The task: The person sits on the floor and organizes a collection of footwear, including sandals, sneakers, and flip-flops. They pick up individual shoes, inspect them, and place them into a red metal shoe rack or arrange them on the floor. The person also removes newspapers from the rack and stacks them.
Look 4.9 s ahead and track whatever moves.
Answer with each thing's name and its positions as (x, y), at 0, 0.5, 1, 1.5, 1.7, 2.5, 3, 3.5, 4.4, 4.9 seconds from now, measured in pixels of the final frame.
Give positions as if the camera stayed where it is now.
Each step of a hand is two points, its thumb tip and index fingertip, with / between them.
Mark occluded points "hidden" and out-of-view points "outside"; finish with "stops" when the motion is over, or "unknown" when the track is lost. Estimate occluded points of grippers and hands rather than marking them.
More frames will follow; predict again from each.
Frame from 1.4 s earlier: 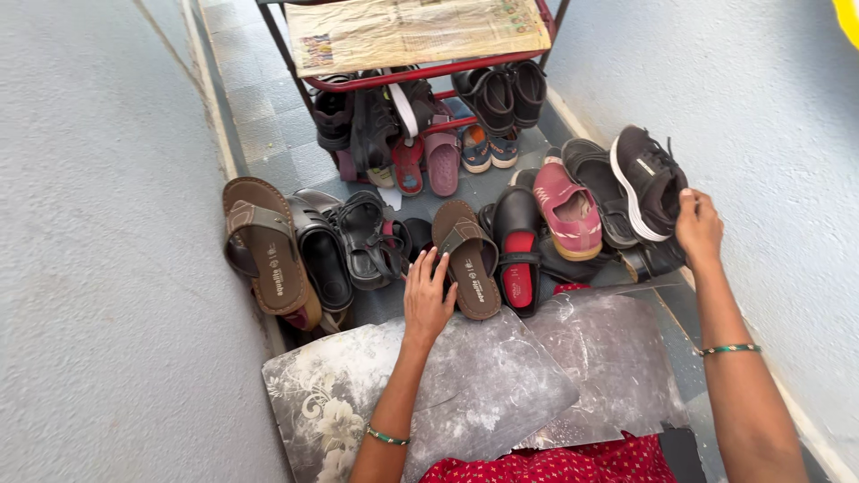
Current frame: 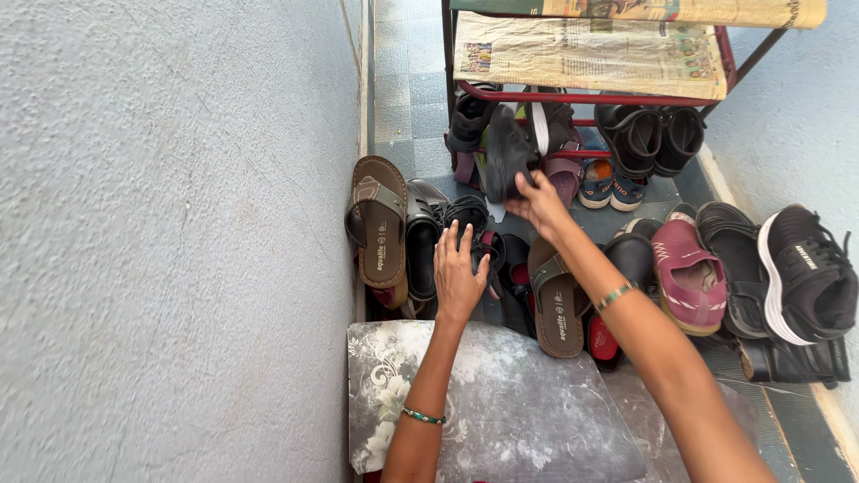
black double-velcro shoe: (505, 153) (564, 251) (571, 297) (614, 320) (616, 321) (520, 271) (512, 273) stops
black double-velcro shoe: (470, 118) (470, 118) (470, 118) (470, 118) (470, 118) (470, 118) (470, 118) (470, 118) (497, 164) (548, 219)
left hand: (486, 255)/(467, 224) (551, 294)/(519, 268) (556, 324)/(542, 305) (574, 332)/(565, 315) (576, 333)/(570, 319) (511, 280)/(490, 270) (498, 224)/(483, 218) (486, 226)/(462, 193) (477, 206)/(457, 188) (539, 270)/(517, 217)
right hand: (520, 175)/(519, 179) (567, 300)/(585, 292) (592, 339)/(620, 311) (620, 317)/(617, 294) (620, 316)/(617, 293) (576, 325)/(581, 304) (564, 319)/(569, 303) (498, 189)/(506, 166) (502, 216)/(521, 202) (541, 294)/(559, 281)

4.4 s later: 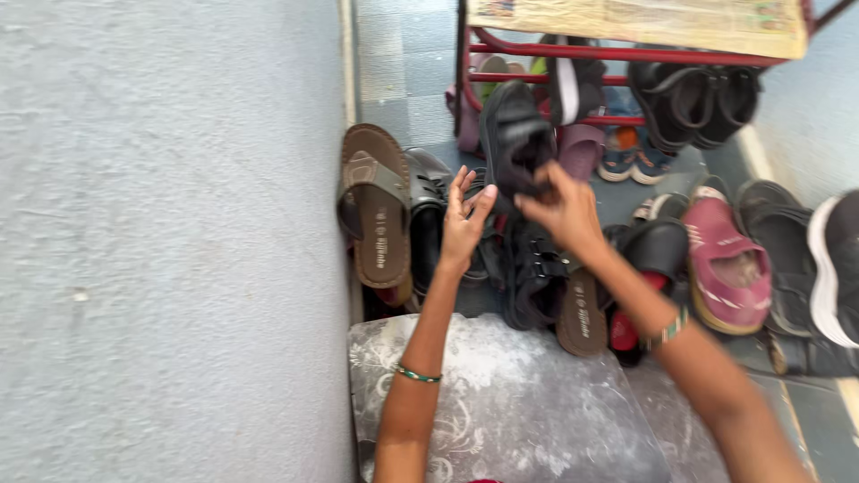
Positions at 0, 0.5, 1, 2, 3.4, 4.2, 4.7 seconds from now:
black double-velcro shoe: (517, 141) (583, 213) (589, 227) (616, 248) (631, 329) (648, 354) (648, 354)
black sneaker with white sole: (574, 83) (574, 83) (574, 83) (574, 83) (574, 83) (569, 93) (573, 181)
left hand: (490, 190)/(464, 165) (562, 268)/(533, 201) (561, 270)/(542, 209) (575, 286)/(570, 213) (597, 281)/(583, 242) (531, 229)/(512, 196) (536, 214)/(508, 187)
right hand: (519, 202)/(541, 185) (564, 297)/(587, 283) (605, 279)/(638, 250) (604, 283)/(633, 218) (628, 345)/(616, 275) (562, 128)/(588, 112) (559, 254)/(580, 233)

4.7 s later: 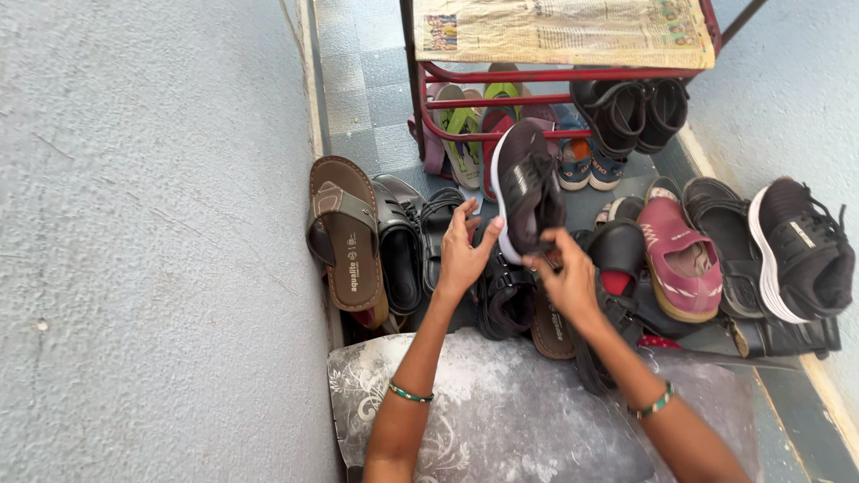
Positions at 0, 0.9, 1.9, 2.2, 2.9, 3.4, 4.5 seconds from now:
black sneaker with white sole: (528, 190) (531, 223) (546, 230) (521, 234) (420, 247) (421, 253) (420, 254)
black Mary Jane shoe: (611, 115) (611, 115) (611, 115) (611, 115) (611, 115) (611, 115) (568, 188)
left hand: (499, 224)/(473, 201) (524, 260)/(492, 199) (544, 276)/(507, 200) (504, 226)/(478, 199) (426, 207)/(408, 193) (491, 225)/(475, 204) (507, 226)/(493, 201)
right hand: (526, 260)/(544, 239) (547, 275)/(582, 237) (569, 271)/(582, 242) (551, 256)/(548, 239) (433, 276)/(447, 237) (514, 252)/(523, 226) (584, 247)/(590, 246)

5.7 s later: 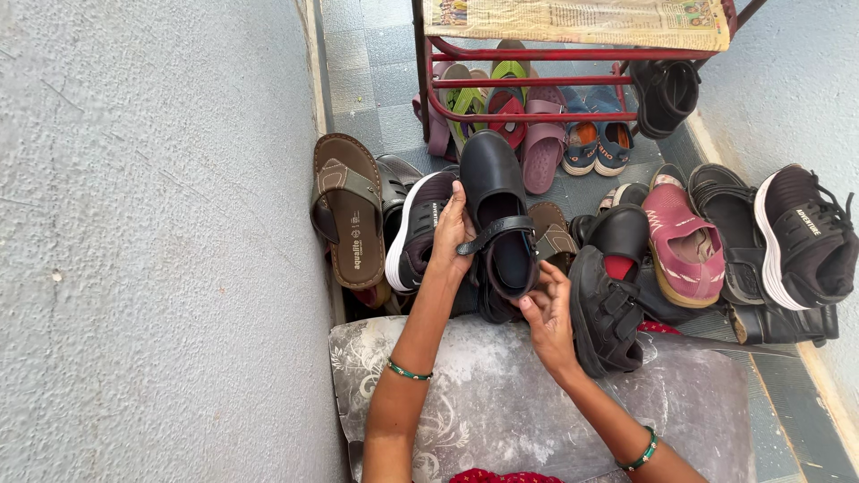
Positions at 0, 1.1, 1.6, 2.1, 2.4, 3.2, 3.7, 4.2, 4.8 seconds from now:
black Mary Jane shoe: (498, 217) (560, 255) (648, 269) (701, 236) (695, 239) (712, 239) stops
black Mary Jane shoe: (664, 97) (664, 97) (664, 97) (664, 97) (664, 97) (664, 97) (656, 114) (632, 229) (634, 266)
left hand: (455, 183)/(479, 181) (523, 222)/(530, 208) (606, 254)/(594, 227) (670, 260)/(664, 242) (668, 277)/(660, 254) (580, 218)/(572, 191) (550, 220)/(541, 201) (596, 244)/(525, 205) (585, 301)/(561, 234)
right hand: (522, 295)/(543, 260) (574, 318)/(566, 295) (654, 337)/(644, 317) (719, 273)/(696, 271) (707, 284)/(705, 277) (623, 161)/(650, 127) (648, 131)/(657, 126) (618, 276)/(621, 274) (640, 303)/(674, 264)

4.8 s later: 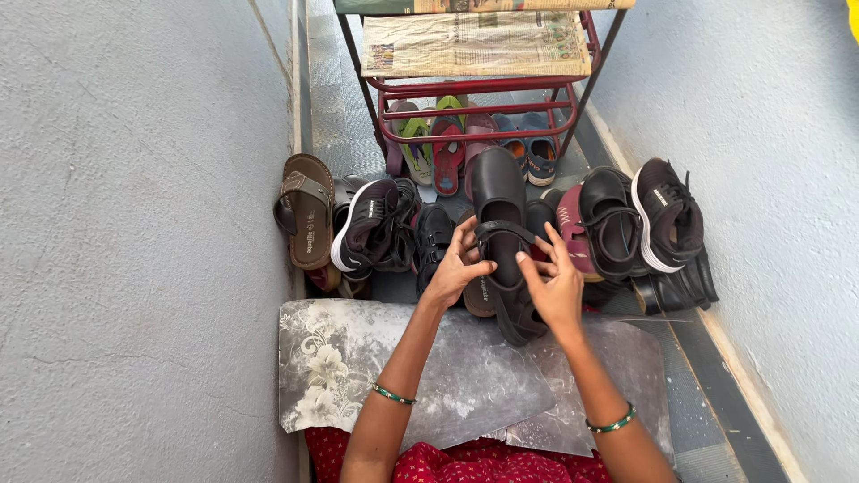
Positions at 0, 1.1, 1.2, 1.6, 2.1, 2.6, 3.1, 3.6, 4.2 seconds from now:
black Mary Jane shoe: (499, 219) (513, 220) (506, 231) (488, 250) (463, 244) (484, 261) (478, 267) stops
left hand: (491, 266)/(475, 217) (490, 267)/(485, 218) (486, 264)/(480, 227) (478, 267)/(465, 245) (451, 265)/(445, 249) (482, 277)/(473, 264) (456, 228)/(439, 203) (416, 202)/(397, 178) (417, 205)/(400, 183)
right hand: (521, 256)/(547, 224) (532, 266)/(535, 243) (528, 270)/(528, 251) (512, 279)/(515, 260) (485, 287)/(491, 260) (501, 290)/(509, 270) (503, 267)/(504, 260) (479, 215)/(481, 214) (454, 184)/(465, 190)

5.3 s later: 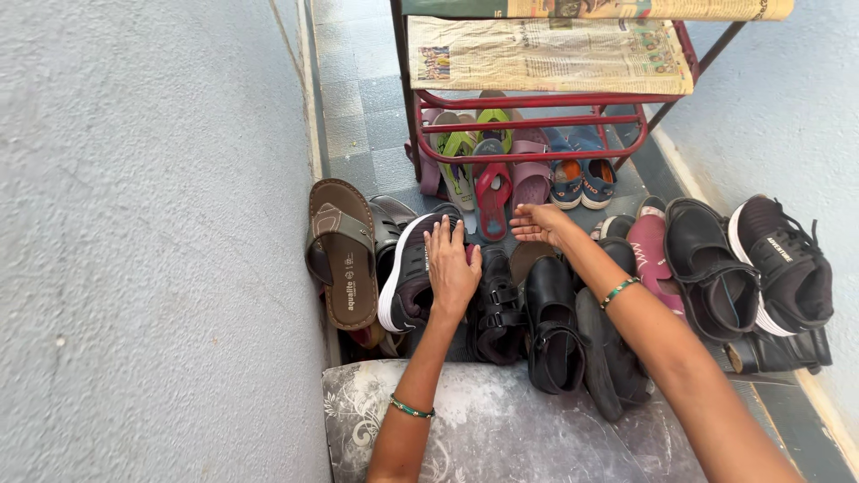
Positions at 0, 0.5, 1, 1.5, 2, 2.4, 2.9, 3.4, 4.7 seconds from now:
red and blue flip-flop: (491, 190) (498, 193) (492, 198) (495, 199) (494, 198) (493, 184) (534, 252) (536, 272) (627, 296)
right hand: (522, 205)/(516, 212) (488, 217)/(508, 222) (492, 215)/(498, 222) (485, 218)/(492, 226) (486, 223)/(491, 230) (507, 201)/(504, 210) (559, 288)/(555, 282) (562, 321)/(561, 302) (652, 338)/(645, 330)

